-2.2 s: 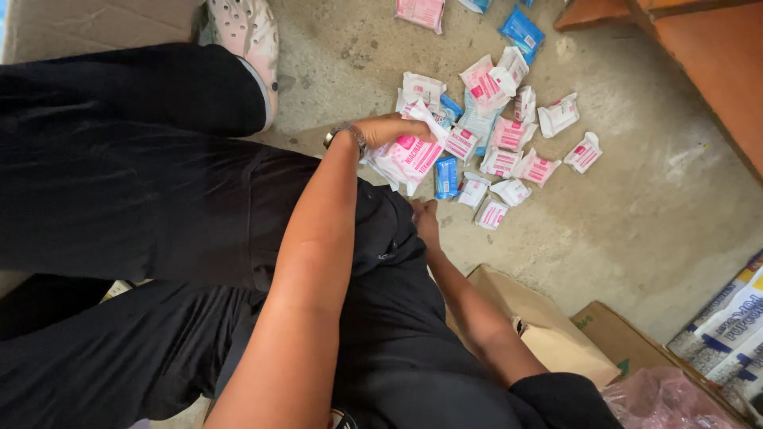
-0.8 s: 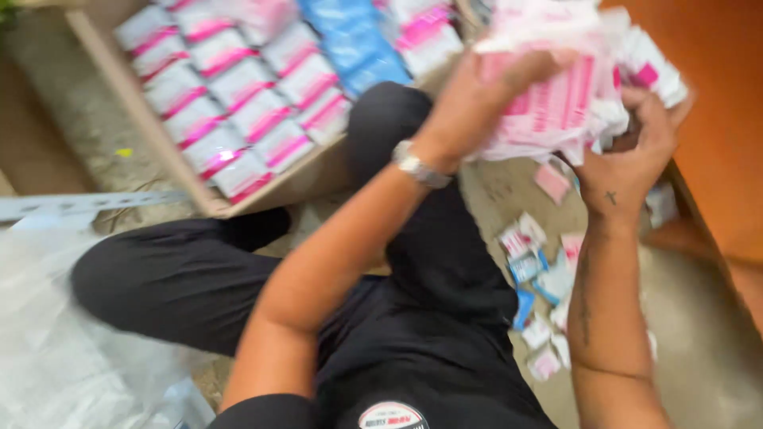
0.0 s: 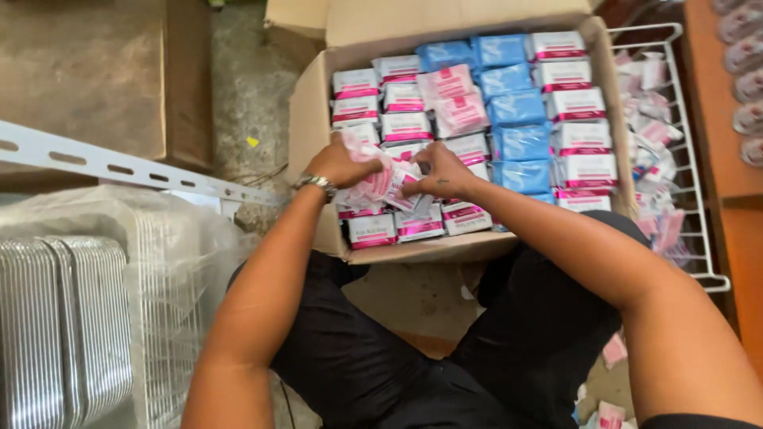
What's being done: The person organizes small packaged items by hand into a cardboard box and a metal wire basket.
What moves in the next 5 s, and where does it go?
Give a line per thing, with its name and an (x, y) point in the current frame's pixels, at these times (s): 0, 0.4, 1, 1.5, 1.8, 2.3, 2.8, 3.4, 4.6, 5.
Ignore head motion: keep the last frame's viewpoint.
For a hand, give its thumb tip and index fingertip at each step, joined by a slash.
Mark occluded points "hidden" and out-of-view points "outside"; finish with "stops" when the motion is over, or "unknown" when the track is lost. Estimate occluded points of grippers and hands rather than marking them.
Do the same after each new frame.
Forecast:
white niacinamide soap packet: hidden hidden (439, 146) (446, 139) (436, 138) (429, 135) stops
white niacinamide soap packet: hidden hidden (424, 197) (424, 197) (424, 197) (420, 198) (441, 189) (445, 177) (438, 166) (438, 166)
white niacinamide soap packet: hidden hidden (389, 211) (389, 211) (389, 211) (389, 211) (389, 211) hidden (440, 208) (448, 212)
left hand: (380, 165)/(336, 134) (386, 172)/(386, 133) (429, 177)/(428, 151) (435, 183)/(439, 149) (406, 178)/(412, 163) (406, 172)/(402, 174) (427, 190)/(425, 179) (431, 187)/(428, 182) (451, 206)/(442, 200) (436, 218)/(426, 201)
right hand: (405, 194)/(415, 172) (413, 161)/(406, 159) (459, 158)/(453, 153) (466, 161)/(462, 146) (452, 170)/(454, 160) (423, 215)/(425, 185) (457, 185)/(439, 160) (453, 199)/(451, 164) (462, 216)/(467, 205) (476, 220)/(485, 216)

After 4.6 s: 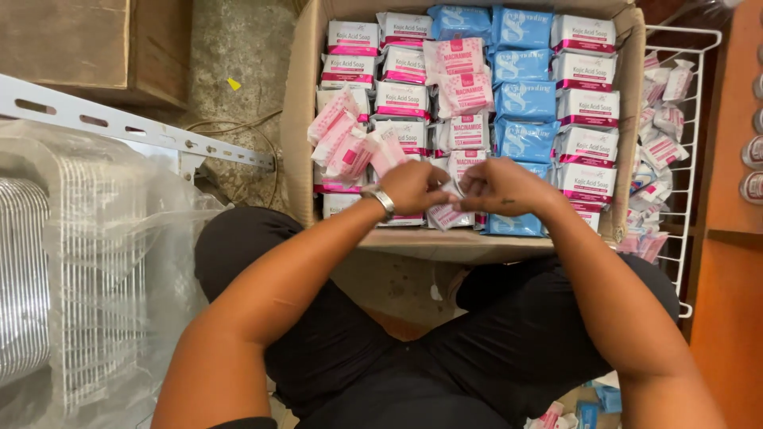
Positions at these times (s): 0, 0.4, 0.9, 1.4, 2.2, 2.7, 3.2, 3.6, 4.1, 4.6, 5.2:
pink niacinamide soap packet: (386, 154) (386, 154) (402, 155) (416, 156) (404, 214) (401, 224) stops
pink niacinamide soap packet: (351, 156) (351, 156) (351, 156) (351, 156) (364, 147) (401, 154) (409, 174) (400, 176) (401, 177) (397, 191) (397, 191)
pink niacinamide soap packet: (335, 137) (335, 137) (335, 137) (335, 137) (335, 137) (335, 137) (335, 137) (342, 136) (381, 130) (413, 129) (386, 152)
pink niacinamide soap packet: (330, 117) (330, 117) (330, 117) (330, 117) (330, 117) (330, 117) (330, 117) (330, 117) (330, 117) (330, 117) (308, 144)
left hand: (453, 200)/(443, 192) (432, 207)/(424, 188) (395, 194)/(415, 163) (405, 184)/(415, 134) (356, 180)/(356, 130) (386, 166)/(393, 144) (395, 148)/(395, 124) (331, 148)/(324, 127) (379, 141)/(368, 131) (396, 149)/(382, 119) (353, 135)/(353, 98)
right hand: (463, 213)/(469, 201) (475, 217)/(484, 215) (457, 220)/(459, 201) (446, 203)/(453, 160) (417, 229)/(410, 200) (422, 175)/(423, 140) (415, 176)/(420, 164) (413, 176)/(415, 159) (406, 180)/(412, 159) (419, 137)/(416, 101) (405, 165)/(391, 130)

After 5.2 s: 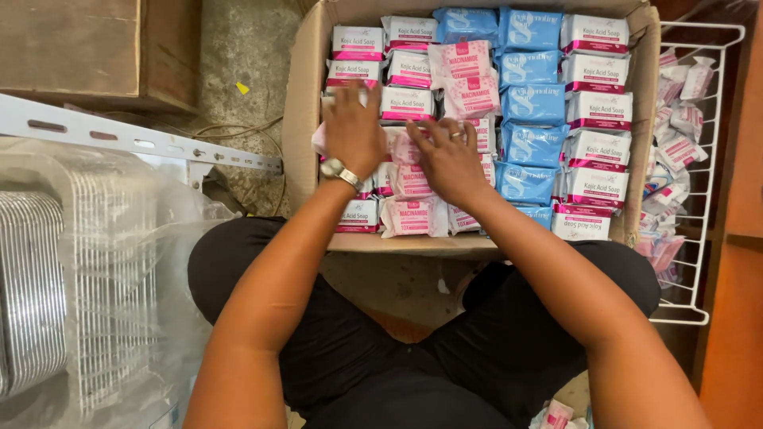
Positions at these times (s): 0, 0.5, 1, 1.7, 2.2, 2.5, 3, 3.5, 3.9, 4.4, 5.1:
pink niacinamide soap packet: (403, 145) (429, 154) stops
pink niacinamide soap packet: (324, 135) (419, 105) (422, 110) (426, 115) stops
bunch of white soap packets: hidden hidden hidden hidden (692, 121) (719, 100) (683, 102) (686, 110) (678, 115) (688, 116) outside
left hand: (370, 127)/(371, 89) (398, 105)/(399, 83) (408, 130)/(410, 91) (706, 271)/(728, 207) (717, 211)/(691, 183) (701, 130)/(677, 105) (665, 92)/(629, 70) (680, 110)/(629, 85) (685, 109)/(635, 111) (704, 122)/(673, 124) outside
right hand: (422, 160)/(409, 123) (427, 168)/(418, 140) (438, 178)/(421, 158) outside (683, 233)/(700, 216) (681, 160)/(724, 134) (636, 137)/(720, 99) (640, 146)/(720, 121) (636, 151)/(706, 124) (646, 156)/(709, 119) (735, 138)/outside

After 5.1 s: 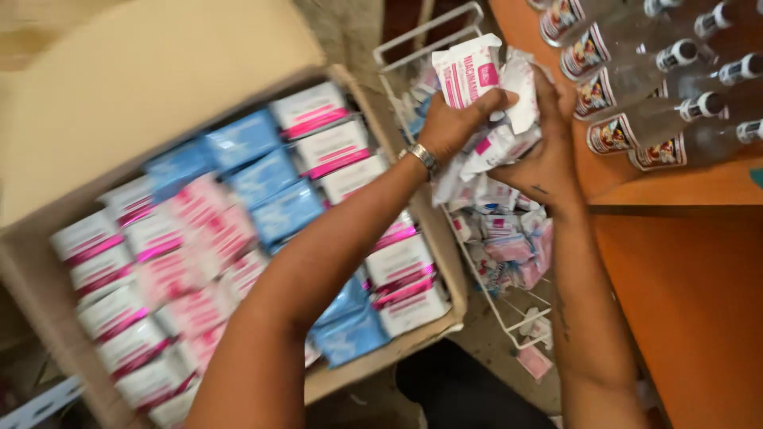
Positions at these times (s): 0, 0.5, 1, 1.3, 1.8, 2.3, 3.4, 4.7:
bunch of white soap packets: (483, 110) (324, 277) (336, 319) (321, 323) (321, 323) hidden hidden hidden
white niacinamide soap packet: hidden hidden hidden (272, 246) (110, 240) (100, 236) hidden (76, 279)
white niacinamide soap packet: hidden hidden hidden hidden hidden hidden (94, 358) (12, 245)
left hand: (504, 101)/(502, 101) (323, 200)/(345, 196) (329, 265)/(312, 241) (225, 253)/(237, 240) (155, 209)/(151, 189) (139, 238)/(85, 200) (137, 244)/(118, 208) (153, 229)/(103, 189)
right hand: (475, 167)/(536, 75) (377, 300)/(340, 193) (376, 258)/(376, 233) (328, 208)/(301, 161) (143, 233)/(116, 209) (142, 232)/(112, 212) (234, 307)/(213, 247) (121, 204)/(100, 185)

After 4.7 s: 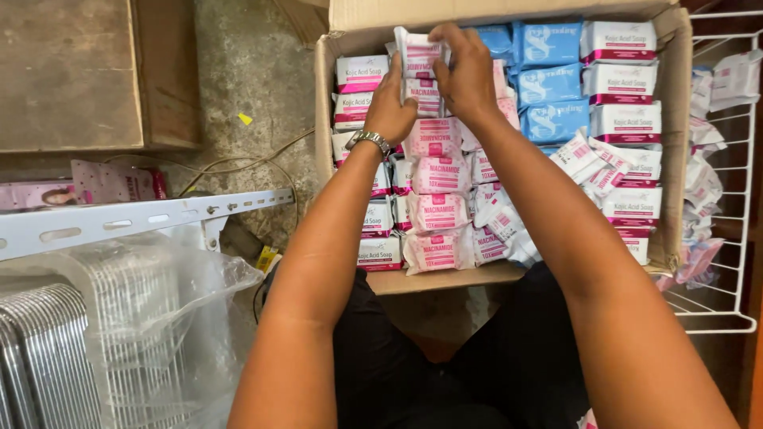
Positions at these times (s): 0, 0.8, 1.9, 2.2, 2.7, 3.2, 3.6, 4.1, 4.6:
white niacinamide soap packet: (421, 55) (427, 85) stops
white niacinamide soap packet: hidden (512, 181) (501, 209) (457, 198) (379, 268) (376, 271) (378, 285) stops
white niacinamide soap packet: hidden hidden (501, 245) (501, 245) (501, 245) (483, 235) (468, 226) (401, 216) (393, 233)
left hand: (411, 100)/(391, 48) (458, 143)/(470, 110) (459, 193)/(462, 177) (453, 191)/(442, 158) (375, 255)/(379, 230) (369, 237)/(373, 229) (424, 234)/(420, 198) (404, 210)/(389, 195) (402, 211)/(395, 184)
right hand: (432, 63)/(432, 39) (488, 148)/(487, 134) (492, 216)/(508, 171) (460, 226)/(466, 179) (406, 268)/(388, 242) (455, 251)/(444, 224) (470, 252)/(459, 197) (419, 231)/(418, 208) (415, 237)/(408, 227)

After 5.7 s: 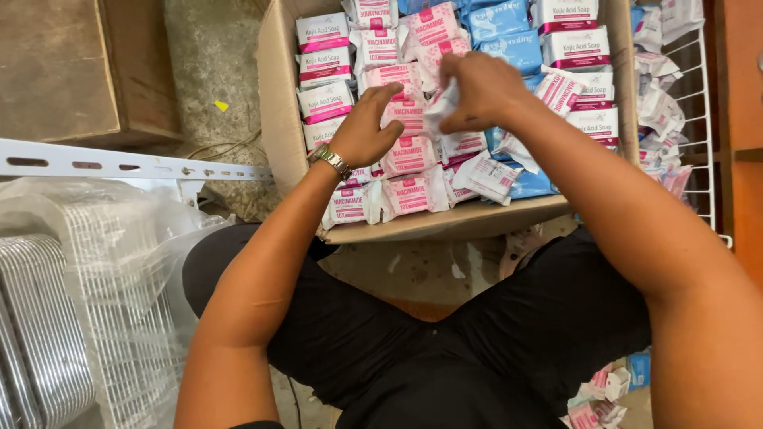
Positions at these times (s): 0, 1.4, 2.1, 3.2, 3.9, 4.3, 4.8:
white niacinamide soap packet: (442, 107) (349, 138) hidden hidden hidden hidden hidden
white niacinamide soap packet: (486, 178) hidden (498, 193) (328, 95) hidden hidden hidden
left hand: (398, 124)/(398, 85) (346, 149)/(357, 118) (360, 137)/(364, 119) (344, 107)/(336, 77) (369, 143)/(345, 98) (431, 154)/(408, 88) (677, 172)/(705, 94)
right hand: (444, 128)/(448, 88) (382, 157)/(353, 133) (471, 200)/(471, 155) (359, 131)/(354, 109) (394, 176)/(372, 143) (497, 175)/(500, 124) (709, 111)/(739, 74)

